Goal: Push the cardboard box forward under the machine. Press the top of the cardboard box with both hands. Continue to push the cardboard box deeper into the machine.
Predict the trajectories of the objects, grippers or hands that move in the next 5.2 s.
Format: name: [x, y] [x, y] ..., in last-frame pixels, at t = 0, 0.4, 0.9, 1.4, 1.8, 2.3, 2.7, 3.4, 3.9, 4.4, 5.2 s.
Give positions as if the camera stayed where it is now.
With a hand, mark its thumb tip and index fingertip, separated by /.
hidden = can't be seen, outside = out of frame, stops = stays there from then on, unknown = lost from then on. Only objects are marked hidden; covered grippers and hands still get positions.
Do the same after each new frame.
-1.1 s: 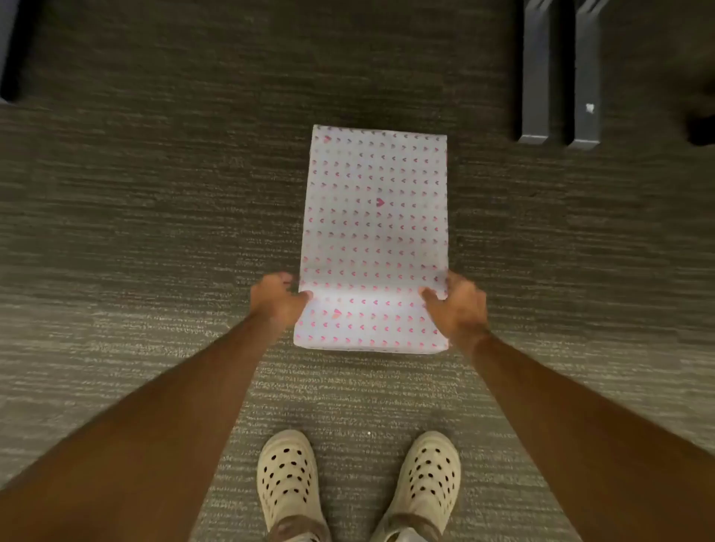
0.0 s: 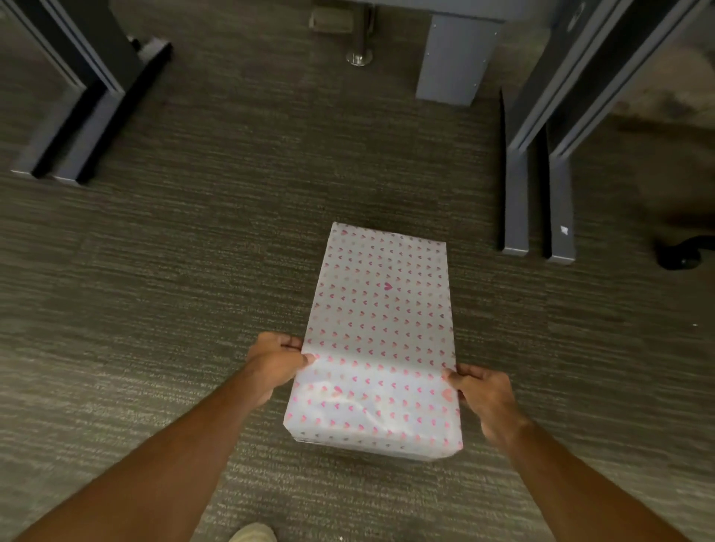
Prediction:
white box with pink heart pattern: [382, 329] [381, 293] [384, 240] [401, 202] [408, 178] stops
left hand: [312, 357]/[309, 348] [312, 319]/[310, 314] [327, 263]/[322, 261] [353, 220]/[348, 216] [360, 195]/[358, 191] [358, 194]/[355, 193] [369, 191]/[349, 172] [403, 176]/[384, 117] [407, 178]/[387, 120] [400, 182]/[383, 128] [359, 191]/[355, 189]
right hand: [443, 374]/[443, 367] [441, 338]/[440, 334] [441, 274]/[440, 274] [446, 225]/[450, 225] [448, 204]/[453, 204] [448, 204]/[450, 202] [452, 190]/[458, 183] [423, 179]/[460, 134] [422, 176]/[459, 130] [425, 177]/[462, 134] [450, 195]/[455, 196]

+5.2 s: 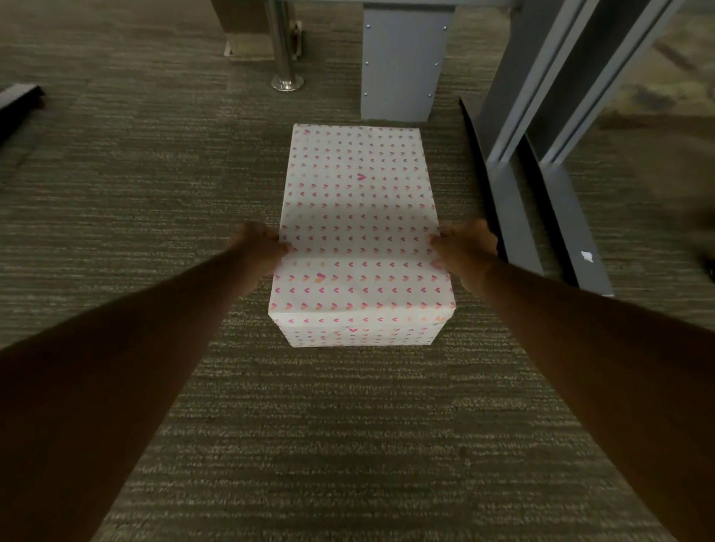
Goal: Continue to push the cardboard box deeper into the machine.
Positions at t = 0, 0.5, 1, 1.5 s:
white box with pink heart pattern: [360, 217] [385, 200] [441, 183] [455, 183]
left hand: [290, 246]/[285, 244] [313, 223]/[311, 225] [375, 202]/[371, 203] [391, 202]/[390, 203]
right hand: [429, 234]/[437, 234] [455, 218]/[465, 219] [508, 198]/[513, 199] [521, 196]/[528, 197]

